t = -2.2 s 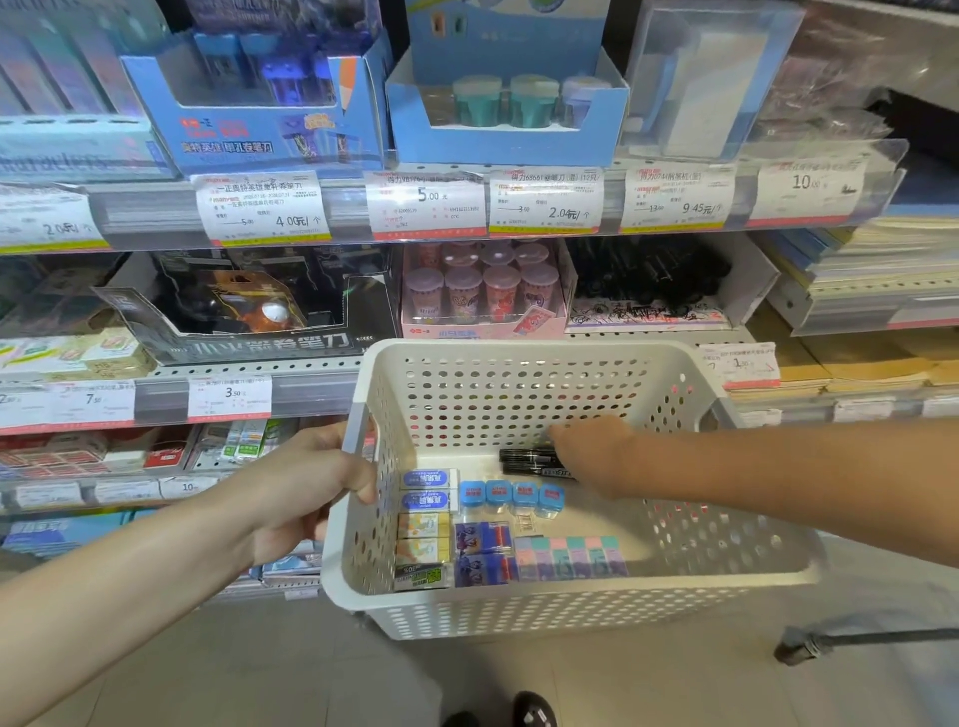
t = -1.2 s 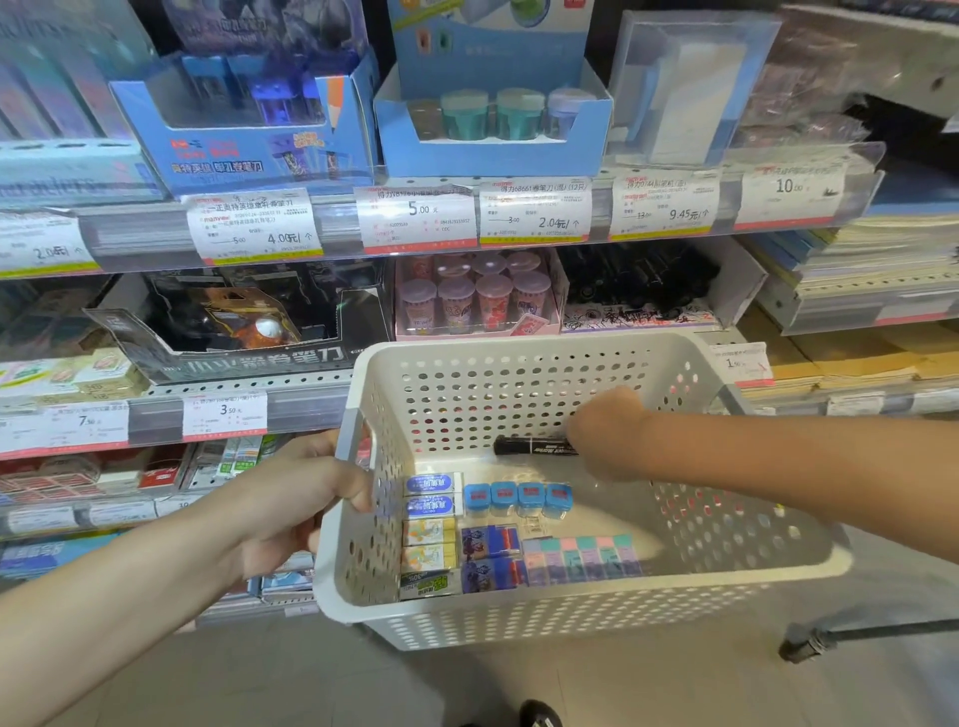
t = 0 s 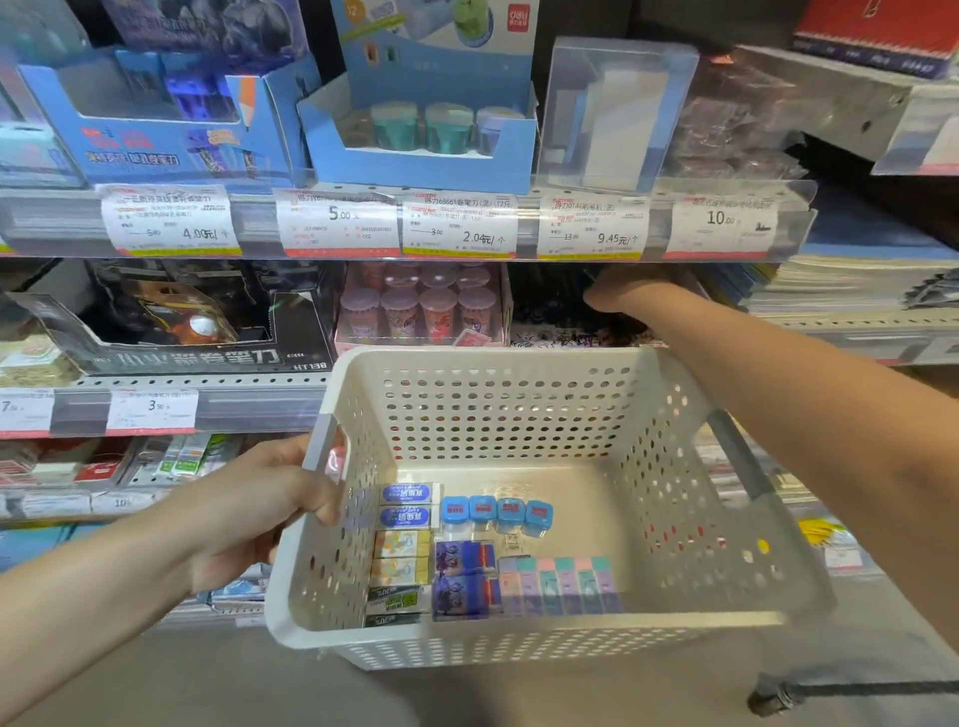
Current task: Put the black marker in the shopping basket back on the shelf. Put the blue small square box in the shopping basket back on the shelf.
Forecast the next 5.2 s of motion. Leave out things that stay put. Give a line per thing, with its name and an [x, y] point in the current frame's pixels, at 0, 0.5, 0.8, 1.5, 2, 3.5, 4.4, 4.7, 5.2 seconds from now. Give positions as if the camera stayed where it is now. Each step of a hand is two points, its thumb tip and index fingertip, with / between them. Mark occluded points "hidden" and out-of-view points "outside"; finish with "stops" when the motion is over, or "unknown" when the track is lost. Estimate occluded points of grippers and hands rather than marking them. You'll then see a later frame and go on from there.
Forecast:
white perforated shopping basket: [527, 507] [528, 510] [529, 511] [533, 520] [499, 536] [59, 471] [47, 424] [42, 416] [46, 414]
small blue square box: [454, 511] [454, 511] [454, 511] [454, 511] [454, 511] [216, 277] [235, 81] [223, 92] [166, 80]
left hand: [328, 530]/[373, 482] [329, 541]/[378, 478] [329, 547]/[377, 480] [326, 559]/[374, 491] [277, 577]/[332, 507] outside outside outside outside
right hand: [591, 286]/[601, 268] [570, 327]/[579, 286] [570, 336]/[569, 288] [563, 305]/[561, 267] [443, 492]/[450, 496] outside [97, 37]/[128, 38] [114, 52]/[149, 60] [144, 44]/[137, 59]

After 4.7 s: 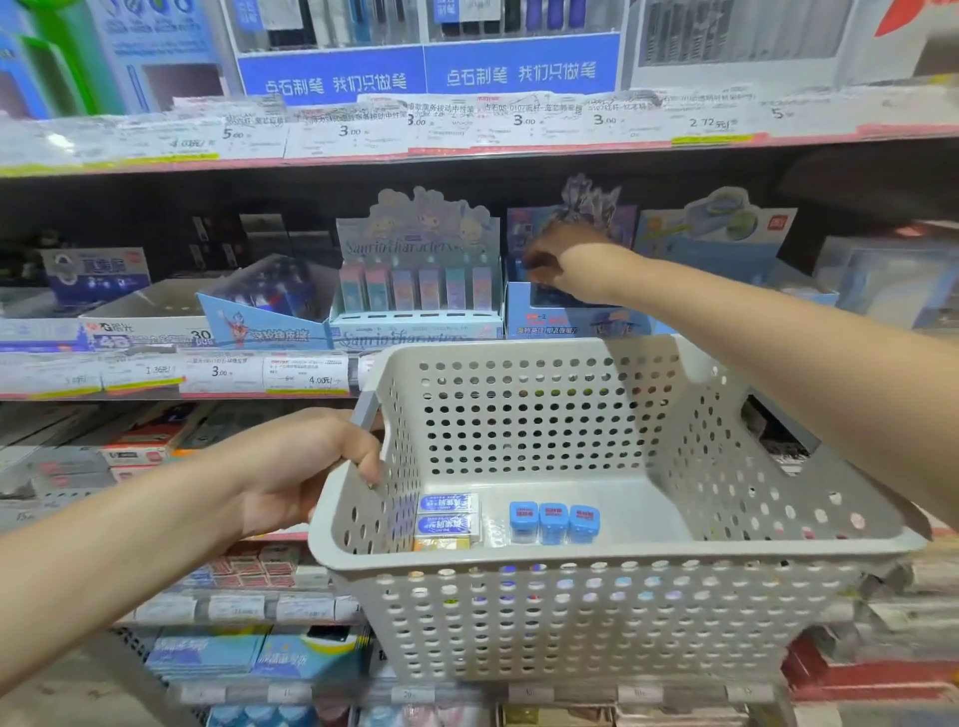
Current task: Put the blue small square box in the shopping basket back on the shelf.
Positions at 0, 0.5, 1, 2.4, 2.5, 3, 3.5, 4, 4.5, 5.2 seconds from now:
small blue square box: [523, 519] [523, 519] [523, 519] [557, 275] [557, 274] [559, 281] [553, 282] [553, 282] hidden hidden
small blue square box: [553, 520] [553, 520] [553, 520] [553, 520] [553, 520] [553, 520] [553, 520] [545, 528] [561, 267] [539, 287]
left hand: [371, 498]/[407, 468] [376, 487]/[417, 466] [382, 490]/[423, 468] [381, 497]/[421, 469] [381, 493]/[422, 466] [383, 500]/[410, 474] [385, 499]/[418, 471] [384, 517]/[422, 481] [375, 524]/[417, 483] [366, 506]/[404, 476]
right hand: [532, 264]/[532, 264] [560, 259]/[532, 264] [533, 477]/[539, 481] [559, 264]/[555, 246] [556, 267]/[553, 251] [582, 247]/[569, 265] [540, 511]/[544, 495] [547, 534]/[541, 514] [563, 260]/[551, 236] [555, 272]/[527, 278]

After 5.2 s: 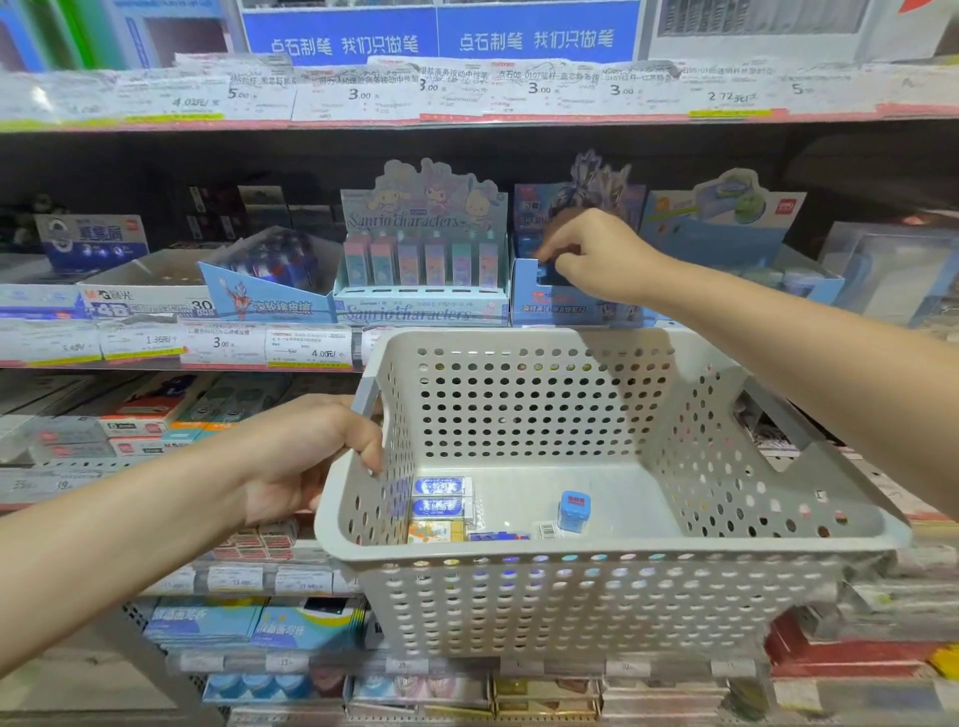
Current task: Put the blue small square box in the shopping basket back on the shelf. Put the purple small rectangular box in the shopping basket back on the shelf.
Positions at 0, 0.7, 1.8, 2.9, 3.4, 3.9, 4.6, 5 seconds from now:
white perforated shopping basket: [577, 495] [580, 492] [586, 490] [581, 503] [602, 529] [611, 526] [509, 530] [326, 517]
small blue square box: [574, 510] [574, 510] [579, 257] hidden [569, 268] stops
small purple rectangular box: [498, 537] [498, 537] [498, 537] [498, 537] [498, 537] [535, 589] [410, 529] [212, 282]
left hand: [372, 476]/[409, 450] [374, 472]/[414, 445] [385, 471]/[418, 443] [370, 487]/[405, 453] [397, 522]/[419, 487] [392, 531]/[422, 487] [282, 543]/[319, 506] [98, 504]/[184, 468]
right hand: [563, 251]/[534, 256] [558, 313]/[537, 335] [584, 259]/[569, 222] [527, 293]/[510, 290] [532, 565]/[546, 565] [516, 576]/[523, 572] [439, 501]/[440, 496] [273, 249]/[266, 262]

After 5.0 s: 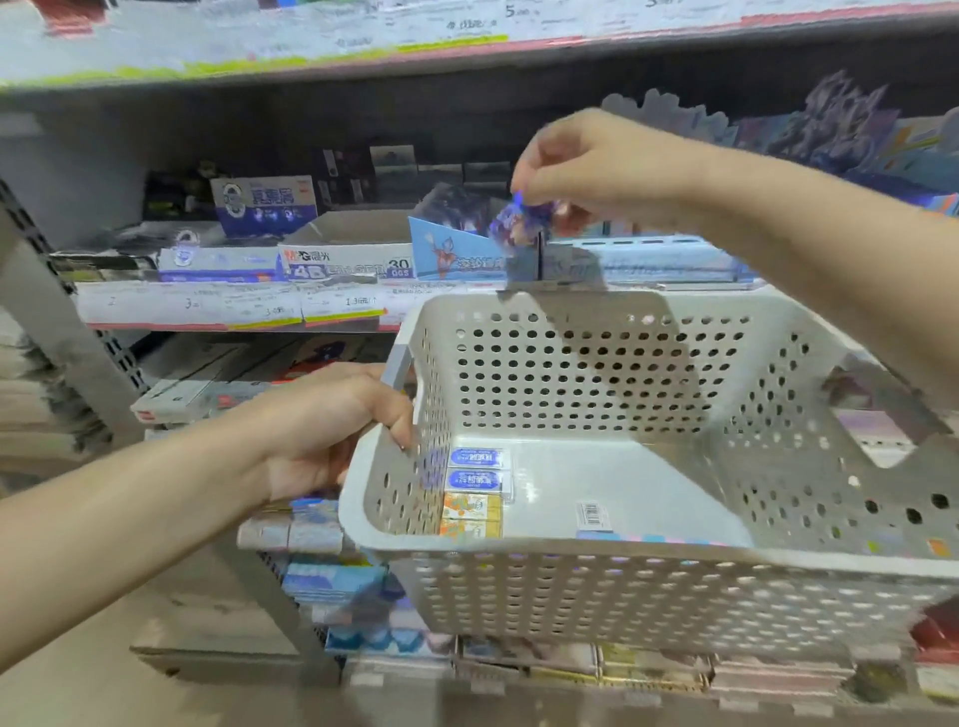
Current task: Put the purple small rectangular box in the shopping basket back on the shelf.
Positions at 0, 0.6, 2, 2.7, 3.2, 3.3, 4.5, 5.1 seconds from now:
white perforated shopping basket: [629, 480] [515, 459] [518, 450] [507, 449] [533, 446] [535, 442] [569, 444] [570, 447]
small purple rectangular box: [523, 222] [477, 218] hidden [494, 226] stops
left hand: [402, 459]/[448, 427] [299, 441]/[382, 397] [316, 420]/[384, 387] [308, 421]/[377, 388] [329, 425]/[385, 394] [331, 432]/[389, 395] [349, 439]/[395, 406] [354, 430]/[395, 397]
right hand: [526, 192]/[519, 207] [479, 219]/[488, 220] [452, 202]/[463, 226] [503, 514]/[491, 514] [484, 528]/[483, 522] [490, 521]/[487, 517] [512, 232]/[527, 240] [513, 237]/[529, 232]

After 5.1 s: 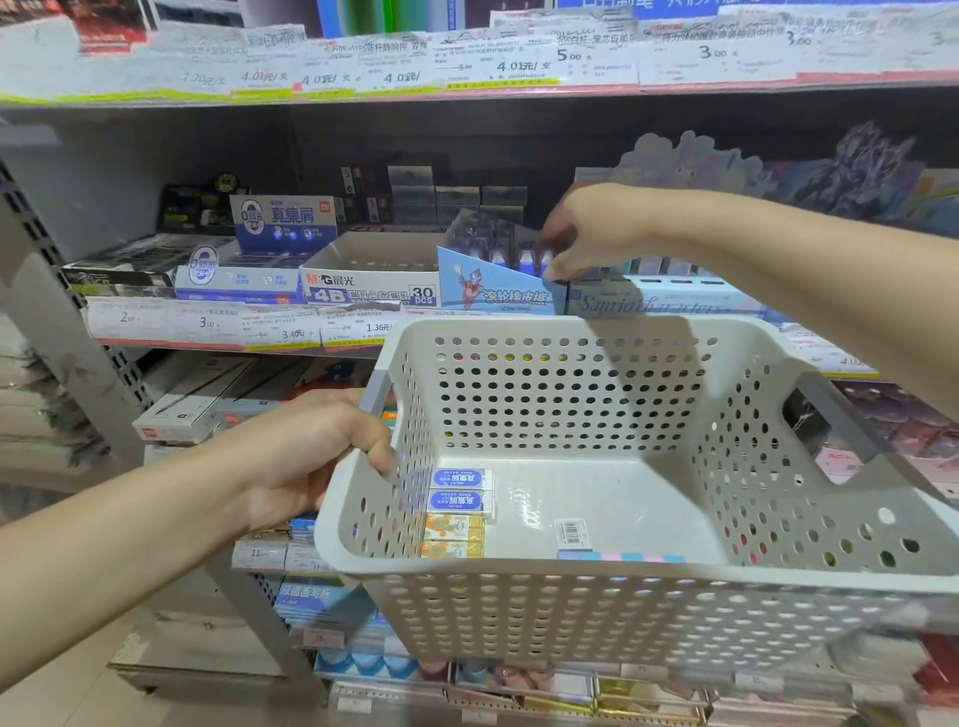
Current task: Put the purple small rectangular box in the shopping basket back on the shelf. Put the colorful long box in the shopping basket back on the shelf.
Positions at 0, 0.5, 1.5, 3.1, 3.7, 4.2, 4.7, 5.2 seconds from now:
white perforated shopping basket: [611, 498] [607, 495] [597, 492] [590, 486] [600, 490] [631, 510] [655, 519] [680, 517]
long pastel multicolored box: [571, 556] [571, 556] [571, 556] [571, 556] [571, 556] [571, 556] [616, 580] [619, 436]
left hand: [393, 479]/[422, 433] [388, 479]/[423, 435] [377, 469]/[430, 431] [372, 471]/[412, 429] [377, 470]/[422, 432] [412, 485]/[463, 435] [432, 491]/[477, 444] [446, 490]/[490, 446]
right hand: [544, 271]/[559, 265] [525, 502]/[533, 512] [521, 569]/[533, 554] [525, 237]/[525, 233] [531, 203]/[532, 203] [617, 538]/[617, 553] [608, 581]/[598, 579] [612, 415]/[610, 407]

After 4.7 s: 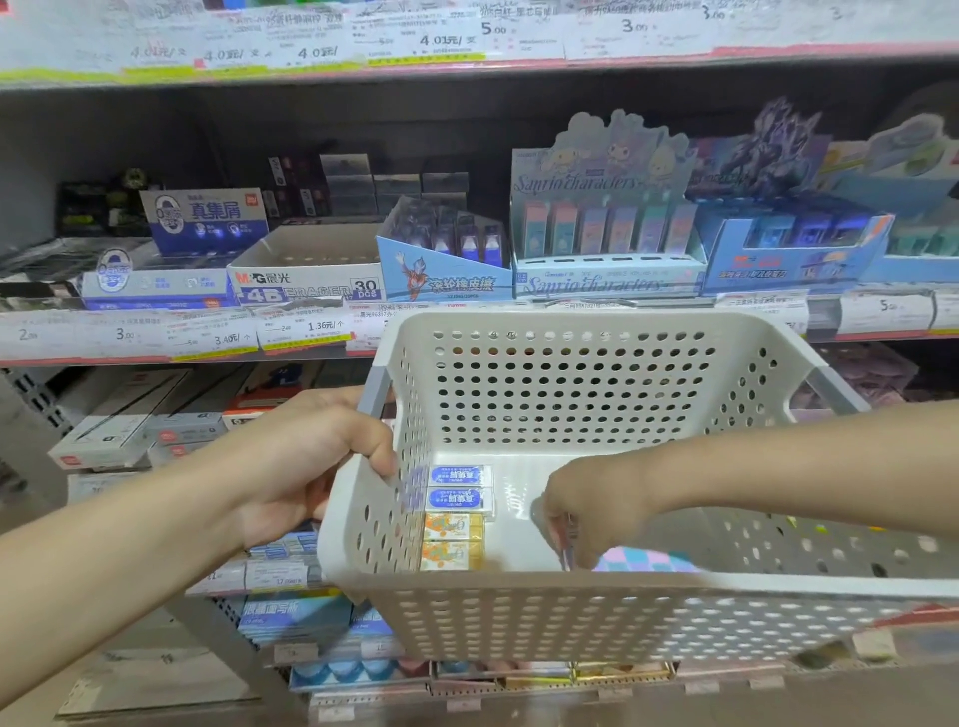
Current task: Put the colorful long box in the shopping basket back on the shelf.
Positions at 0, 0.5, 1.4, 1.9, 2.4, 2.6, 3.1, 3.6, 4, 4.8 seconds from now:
white perforated shopping basket: [611, 492] [635, 487] [617, 468] [614, 465] [610, 468] [610, 471] [611, 474] [606, 472] [603, 469] [602, 463]
long pastel multicolored box: [577, 556] [568, 415] [548, 221] [533, 233] stops
long pastel multicolored box: [603, 536] [603, 536] [603, 536] [603, 536] [603, 536] [603, 536] [603, 536] [586, 532] [566, 427] [578, 217]
left hand: [386, 490]/[433, 436] [401, 487]/[446, 438] [395, 459]/[434, 412] [393, 462]/[419, 418] [386, 469]/[422, 420] [380, 468]/[414, 419] [385, 469]/[423, 431] [384, 465]/[423, 427] stops
right hand: [574, 557]/[564, 556] [565, 395]/[562, 387] [547, 201]/[536, 189] [526, 210]/[510, 198] [589, 225]/[541, 198] [593, 230]/[541, 204] [568, 442]/[558, 466] [586, 539]/[583, 532] [555, 419]/[550, 402] [573, 195]/[566, 178]

